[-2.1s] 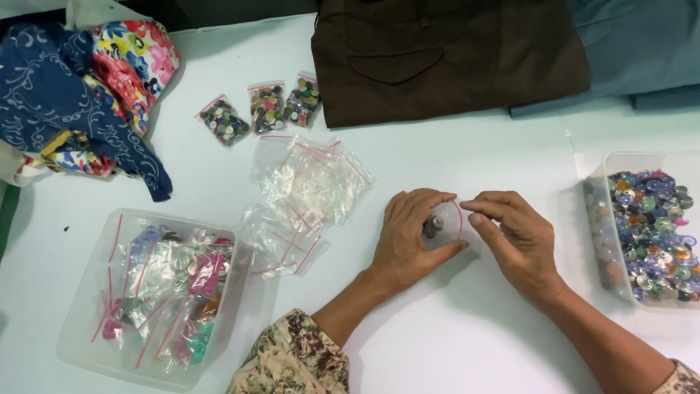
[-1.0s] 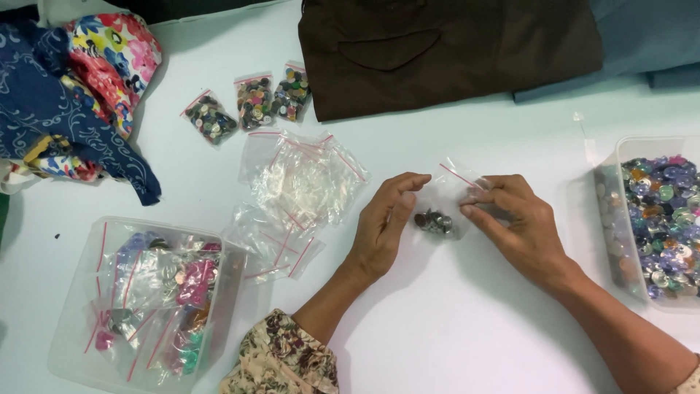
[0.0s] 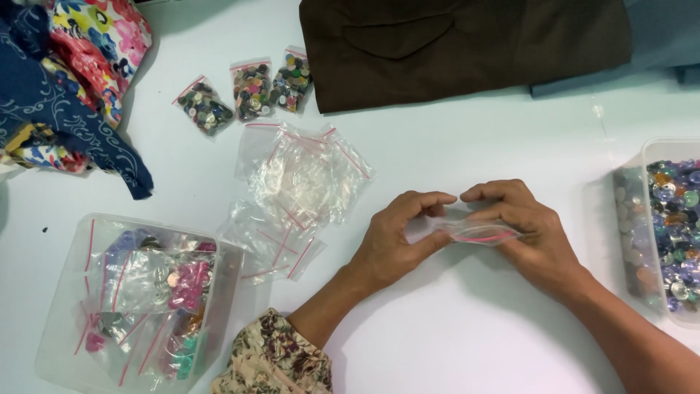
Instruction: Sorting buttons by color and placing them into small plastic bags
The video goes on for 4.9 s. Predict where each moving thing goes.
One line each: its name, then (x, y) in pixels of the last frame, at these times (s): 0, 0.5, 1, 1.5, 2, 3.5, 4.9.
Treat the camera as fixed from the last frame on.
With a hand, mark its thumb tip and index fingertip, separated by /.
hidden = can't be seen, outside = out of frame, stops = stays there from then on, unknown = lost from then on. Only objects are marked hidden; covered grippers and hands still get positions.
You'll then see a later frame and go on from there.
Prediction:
small zip bag of dark metallic buttons: (472, 230) (467, 218) (480, 216) (461, 216) (469, 212) (462, 220) (447, 228)
left hand: (451, 236)/(452, 201) (455, 245)/(454, 226) (451, 228)/(450, 197) (445, 224)/(446, 200) (449, 229)/(447, 200) (452, 237)/(448, 232) (446, 223)/(434, 220)
right hand: (480, 229)/(464, 224) (477, 229)/(469, 215) (494, 218)/(485, 214) (483, 216)/(475, 208) (478, 220)/(469, 218) (470, 226)/(467, 223) (454, 243)/(460, 240)

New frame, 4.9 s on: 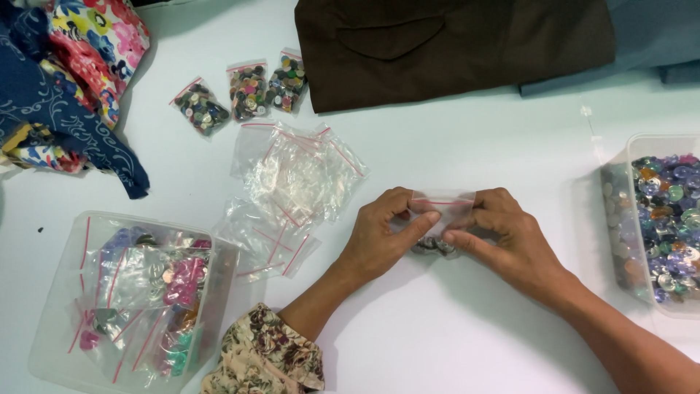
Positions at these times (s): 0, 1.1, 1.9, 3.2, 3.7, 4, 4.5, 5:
small zip bag of dark metallic buttons: (440, 223) (441, 246) (440, 256) (420, 243) (443, 243) (272, 313) (87, 339) (104, 323)
left hand: (438, 218)/(427, 215) (441, 227)/(435, 223) (441, 228)/(437, 228) (417, 217)/(411, 217) (383, 273)/(392, 253) (180, 369)/(195, 355) (5, 355)/(21, 348) (70, 331)/(24, 311)
right hand: (447, 238)/(453, 236) (460, 231)/(456, 220) (455, 236)/(450, 227) (446, 245)/(441, 232) (446, 203)/(456, 212) (331, 263)/(321, 260) (113, 311)/(119, 302) (107, 301)/(93, 299)

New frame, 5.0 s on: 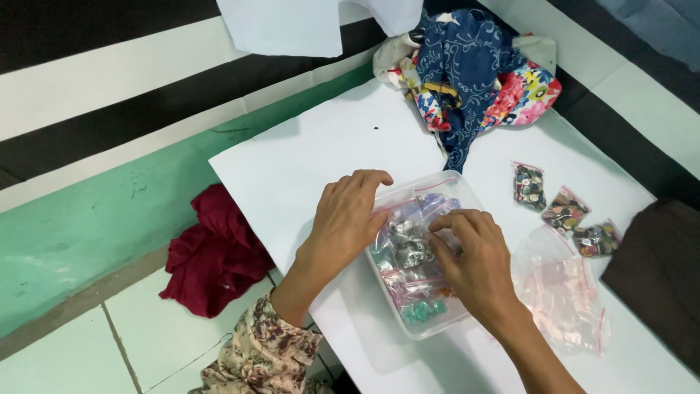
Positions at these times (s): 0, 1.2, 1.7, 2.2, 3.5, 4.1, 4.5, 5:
left hand: (381, 217)/(389, 183) outside outside outside outside outside outside outside
right hand: (432, 235)/(433, 227) outside outside outside outside outside outside outside

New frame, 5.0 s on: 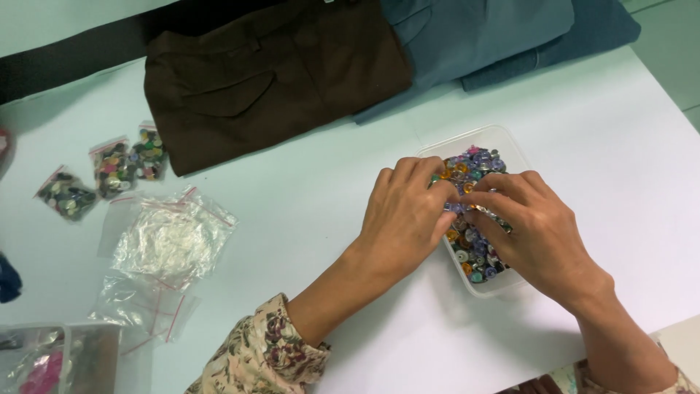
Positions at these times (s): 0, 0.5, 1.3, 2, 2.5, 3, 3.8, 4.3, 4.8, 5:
translucent purple button: (451, 206) (353, 235) stops
translucent purple button: hidden hidden hidden hidden hidden hidden (385, 227) (352, 214) stops
translucent purple button: hidden hidden hidden hidden hidden hidden hidden (381, 219) (362, 225) (362, 225)
left hand: (451, 216)/(451, 199) (352, 239)/(350, 227) (392, 223)/(395, 210) (454, 237)/(455, 227) (467, 232)/(465, 216) (462, 218)/(454, 205) (382, 230)/(378, 225) (350, 216)/(345, 211) (356, 214)/(345, 209) (357, 216)/(355, 211)
right hand: (472, 212)/(465, 196) (376, 236)/(374, 228) (466, 206)/(466, 192) (488, 229)/(492, 227) (502, 227)/(500, 239) (489, 221)/(488, 229) (475, 245)/(478, 252) (384, 222)/(392, 215) (371, 217)/(380, 203) (418, 222)/(423, 204)

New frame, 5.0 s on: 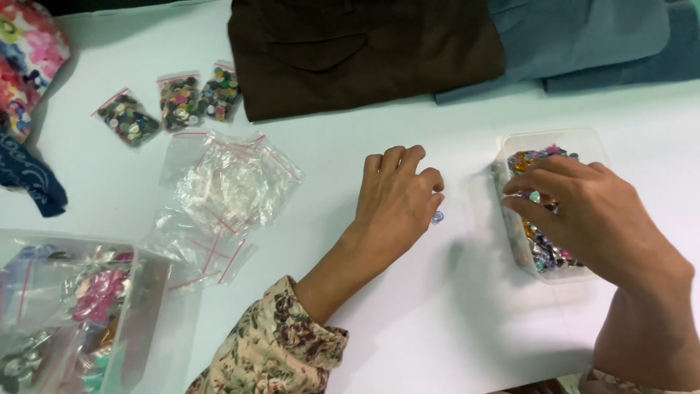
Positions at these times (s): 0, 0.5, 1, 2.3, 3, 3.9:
left hand: (438, 195)/(434, 189) (548, 247)/(541, 241) (545, 237)/(545, 238) (424, 240)/(408, 231) (494, 203)/(489, 191) (501, 191)/(508, 196)
right hand: (511, 207)/(515, 191) (550, 262)/(550, 252) (577, 231)/(580, 221) (439, 248)/(439, 237) (542, 193)/(541, 182) (552, 197)/(540, 181)

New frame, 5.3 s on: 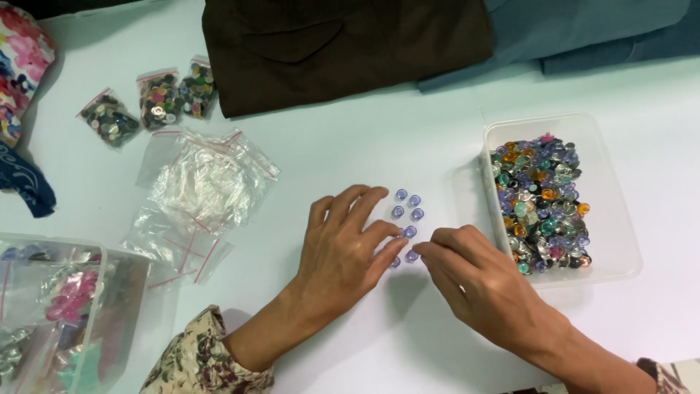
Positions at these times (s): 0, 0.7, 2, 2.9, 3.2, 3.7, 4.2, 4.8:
translucent purple button: hidden hidden (400, 277) hidden hidden hidden (346, 294) hidden
translucent purple button: hidden hidden (413, 277) hidden hidden hidden (361, 301) hidden
empty clear zip bag: hidden hidden (196, 251) (196, 251) (188, 246) (275, 282) (322, 237) (333, 244)
left hand: (403, 238)/(391, 231) (499, 205)/(502, 196) (392, 271)/(394, 277) (191, 266)/(202, 260) (180, 273)/(189, 266) (268, 296)/(271, 266) (308, 246)/(315, 249) (342, 245)/(328, 245)
right hand: (425, 261)/(419, 245) (522, 215)/(527, 210) (419, 279)/(413, 270) (370, 288)/(355, 276) (321, 300)/(308, 291) (295, 290)/(276, 265) (348, 240)/(341, 219) (333, 262)/(326, 253)

